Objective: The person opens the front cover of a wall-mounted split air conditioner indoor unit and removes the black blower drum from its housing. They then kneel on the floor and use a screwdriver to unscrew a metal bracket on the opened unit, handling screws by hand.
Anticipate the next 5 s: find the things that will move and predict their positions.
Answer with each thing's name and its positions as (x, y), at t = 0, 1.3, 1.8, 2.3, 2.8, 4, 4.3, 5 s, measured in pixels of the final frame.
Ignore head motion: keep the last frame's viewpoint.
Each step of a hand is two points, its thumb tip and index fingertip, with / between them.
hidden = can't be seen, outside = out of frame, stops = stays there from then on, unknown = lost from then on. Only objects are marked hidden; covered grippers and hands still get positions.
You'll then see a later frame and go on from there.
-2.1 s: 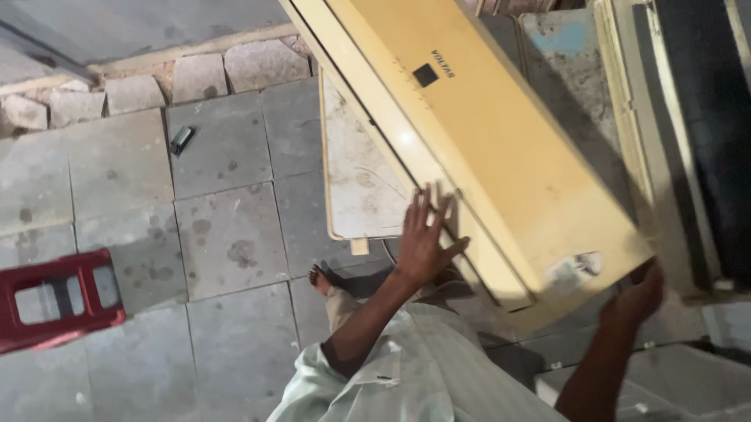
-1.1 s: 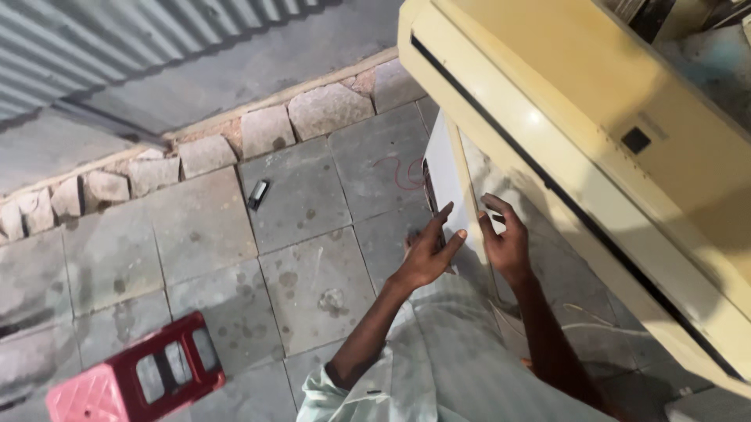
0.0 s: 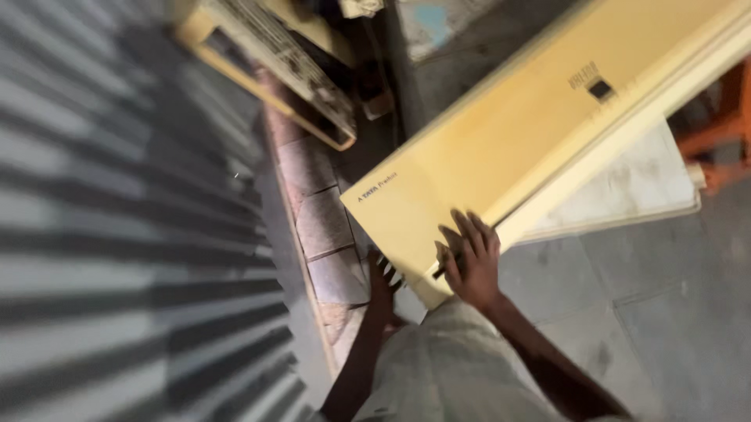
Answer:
yellowed Voltas indoor AC unit: (575, 105) (513, 66) (527, 50) (537, 54) (539, 61) hidden hidden hidden
left hand: (386, 248)/(377, 245) (326, 140)/(331, 137) (347, 139)/(351, 136) (307, 94)/(300, 79) (446, 176)/(447, 139) outside outside outside
right hand: (445, 249)/(444, 228) (317, 133)/(329, 108) (343, 134)/(350, 107) (353, 140)/(368, 117) (451, 249)/(469, 241) outside outside outside

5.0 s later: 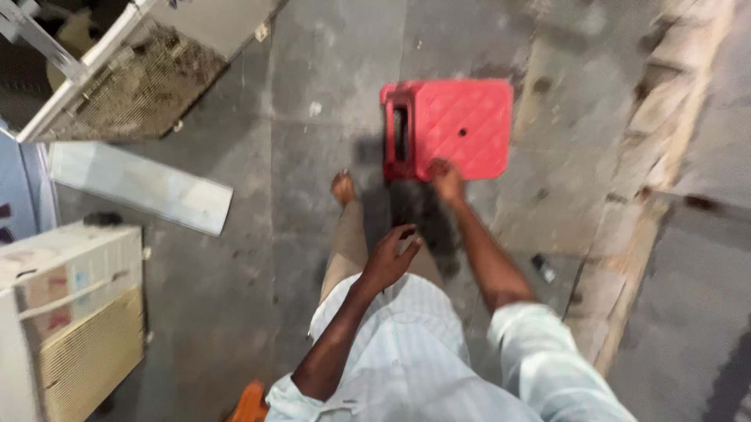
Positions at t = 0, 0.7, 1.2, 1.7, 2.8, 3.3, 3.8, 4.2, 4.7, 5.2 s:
red plastic stool: (452, 129) (488, 177) (504, 318) (463, 348) hidden hidden hidden (417, 336) stops
left hand: (418, 243)/(415, 227) (421, 250)/(415, 239) (444, 276)/(438, 265) (424, 285)/(422, 275) (429, 252)/(441, 238) (310, 97)/(308, 95) (182, 51)/(199, 50) (225, 40)/(222, 41) (322, 83)/(320, 87) (301, 117)/(298, 138)
right hand: (430, 144)/(425, 140) (480, 204)/(506, 196) (484, 312)/(506, 315) (465, 296)/(468, 301) (321, 104)/(318, 108) (254, 187)/(203, 170) (265, 190)/(229, 184) (235, 22)/outside outside outside

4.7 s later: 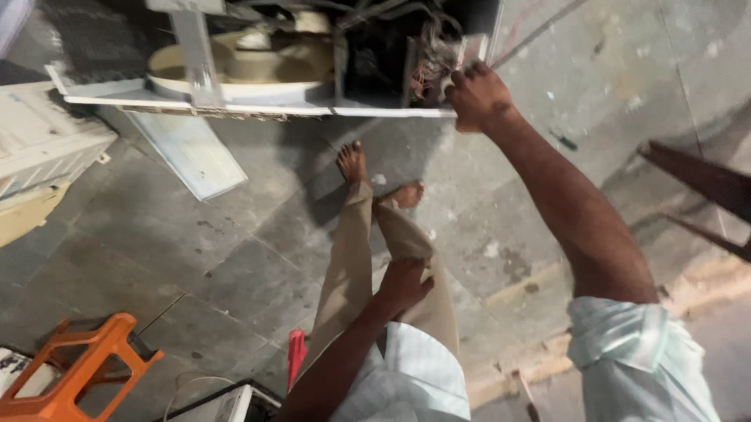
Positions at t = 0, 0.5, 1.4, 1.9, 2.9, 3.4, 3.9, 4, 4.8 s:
open-topped Voltas outdoor AC unit: (270, 56) (270, 73) (326, 74) (345, 51) (325, 60) (320, 57) (334, 92) (339, 102) (378, 156)
left hand: (432, 272)/(425, 263) (392, 281)/(374, 283) (458, 144)/(451, 127) (461, 117)/(463, 105) (462, 106)/(444, 107) (450, 118)/(422, 112) (440, 202)/(414, 195) (439, 217)/(415, 207) (462, 290)/(440, 279)
right hand: (464, 114)/(459, 96) (461, 128)/(467, 105) (453, 132)/(448, 117) (466, 120)/(471, 103) (472, 113)/(475, 87) (469, 126)/(477, 111) (464, 214)/(464, 202) (457, 227)/(460, 214) (466, 299)/(472, 286)

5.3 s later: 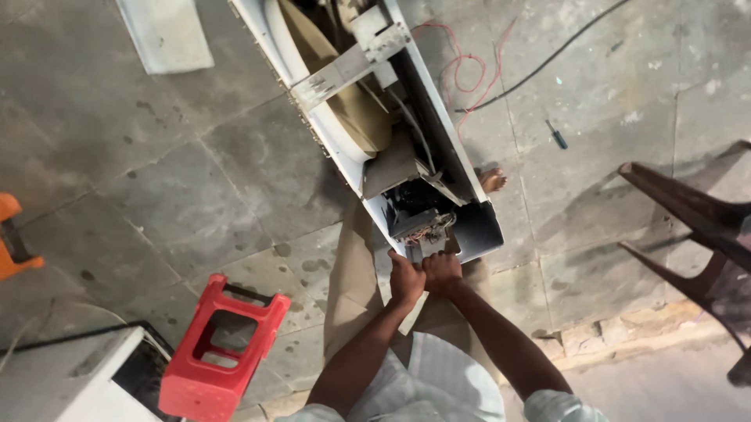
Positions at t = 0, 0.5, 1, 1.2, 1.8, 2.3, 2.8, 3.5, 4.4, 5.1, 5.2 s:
open-topped Voltas outdoor AC unit: (370, 111) (376, 114) (404, 158) (410, 173) (412, 194) (402, 195) (394, 182) (397, 199) stops
left hand: (416, 261)/(392, 246) (415, 255)/(384, 241) (407, 240)/(377, 223) (412, 239)/(387, 226) (418, 280)/(392, 265) (412, 293)/(390, 279) (419, 299)/(391, 280) (338, 343)/(333, 321) (245, 367)/(238, 349) outside outside
right hand: (418, 271)/(428, 265) (409, 263)/(423, 256) (400, 260)/(416, 242) (406, 261)/(419, 245) (409, 293)/(431, 271) (409, 302)/(423, 297) (407, 302)/(422, 294) (368, 371)/(392, 343) outside outside outside

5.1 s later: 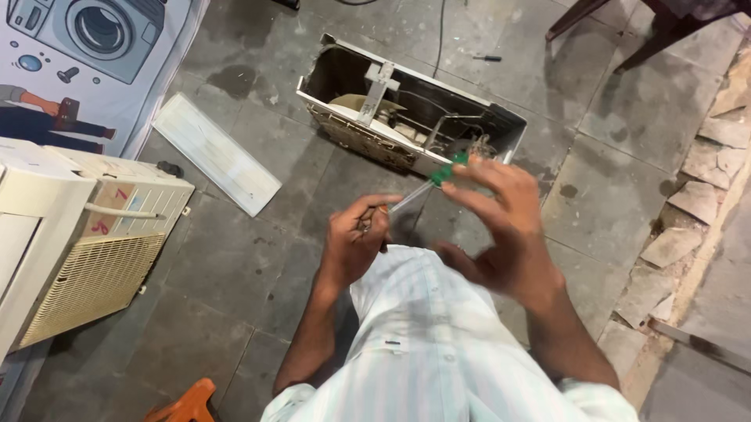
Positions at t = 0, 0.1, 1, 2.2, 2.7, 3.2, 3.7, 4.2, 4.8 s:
long green-handled screwdriver: (428, 184) (422, 208) (431, 217) (362, 323) (366, 276) (410, 161) (423, 179) stops
left hand: (383, 214)/(394, 200) (376, 211)/(391, 201) (346, 219)/(340, 218) (229, 245)/(225, 259) (234, 274)/(232, 267) (393, 156)/(400, 145) (426, 153)/(429, 144) stops
right hand: (451, 238)/(461, 206) (425, 230)/(433, 191) (422, 240)/(437, 245) (331, 340)/(331, 329) (354, 296)/(362, 293) (400, 172)/(412, 170) (411, 190)/(422, 185) stops

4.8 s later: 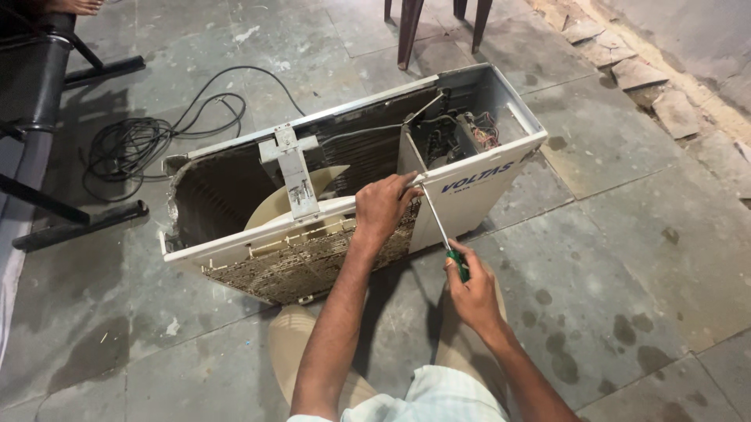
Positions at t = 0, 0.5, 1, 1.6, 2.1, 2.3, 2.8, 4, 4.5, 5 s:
long green-handled screwdriver: (445, 237) (454, 236) (457, 221) (456, 224) (459, 224) (458, 227) (456, 241) (453, 229) (458, 234) (457, 234)
right hand: (450, 262)/(452, 241) (467, 247)/(453, 233) (464, 239)/(462, 219) (466, 238)/(468, 220) (464, 239)/(457, 226) (465, 240)/(463, 228) (461, 240)/(454, 237) (454, 242)/(451, 225) (477, 242)/(454, 234) (467, 245)/(456, 231)

